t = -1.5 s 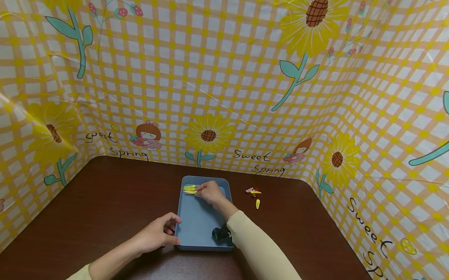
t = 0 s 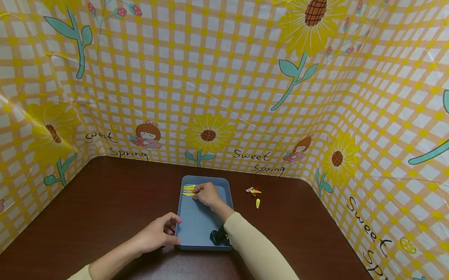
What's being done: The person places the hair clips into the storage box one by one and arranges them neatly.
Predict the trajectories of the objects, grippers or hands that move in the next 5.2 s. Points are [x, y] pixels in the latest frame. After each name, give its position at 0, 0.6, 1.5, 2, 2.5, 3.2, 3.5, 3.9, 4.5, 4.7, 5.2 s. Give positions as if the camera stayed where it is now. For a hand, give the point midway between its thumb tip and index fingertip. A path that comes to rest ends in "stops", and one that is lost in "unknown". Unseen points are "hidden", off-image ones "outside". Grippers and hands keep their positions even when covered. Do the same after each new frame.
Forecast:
right hand: [205, 194] [210, 191] [223, 186] [229, 183] [238, 182] [251, 184] [257, 185] [263, 188] [268, 192] [268, 193] [268, 197]

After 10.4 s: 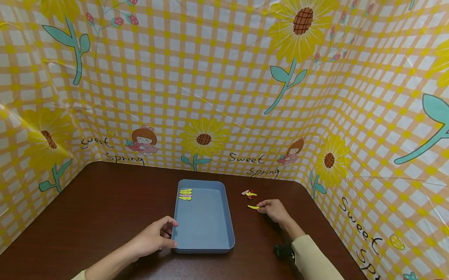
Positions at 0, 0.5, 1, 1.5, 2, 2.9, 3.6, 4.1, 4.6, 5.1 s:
yellow hair clip: [253, 208] [253, 207] [252, 205] [248, 202] [244, 200] [237, 194] [227, 188] [216, 185] [206, 185] [198, 189]
right hand: [269, 206] [269, 206] [268, 204] [264, 201] [260, 199] [252, 194] [242, 189] [232, 185] [223, 186] [216, 189]

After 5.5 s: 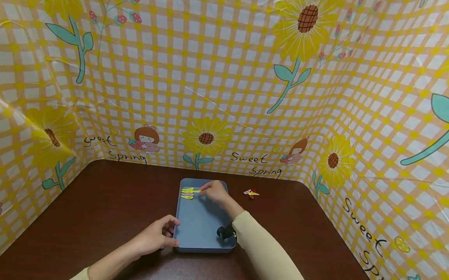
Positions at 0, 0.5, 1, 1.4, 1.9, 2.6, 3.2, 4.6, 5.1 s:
yellow hair clip: [196, 191] [191, 196] [189, 198] stops
right hand: [212, 191] [207, 196] [205, 198] [204, 198] [204, 199] [210, 194] [220, 189] [246, 187] [256, 188]

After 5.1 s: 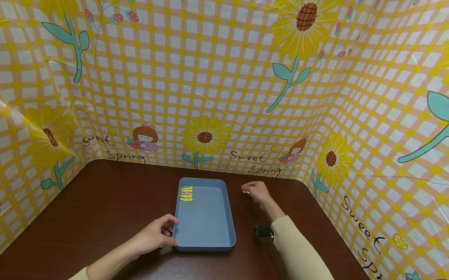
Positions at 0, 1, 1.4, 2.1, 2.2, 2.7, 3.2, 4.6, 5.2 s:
right hand: [254, 187] [265, 192] [266, 193] [261, 193] [261, 194] [263, 194] [262, 195] [260, 193] [262, 190]

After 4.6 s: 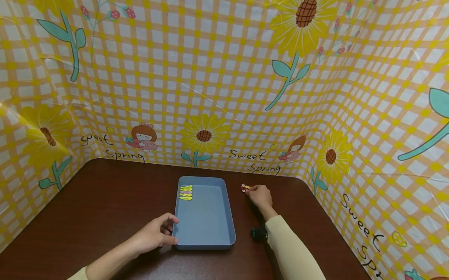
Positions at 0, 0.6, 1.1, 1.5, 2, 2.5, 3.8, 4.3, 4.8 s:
yellow hair clip: [248, 187] [249, 188] [247, 187] [248, 189] [254, 191] [253, 195] stops
right hand: [259, 191] [262, 188] [261, 190] [263, 190] [269, 191] [268, 194] [269, 193] [265, 194] [265, 196]

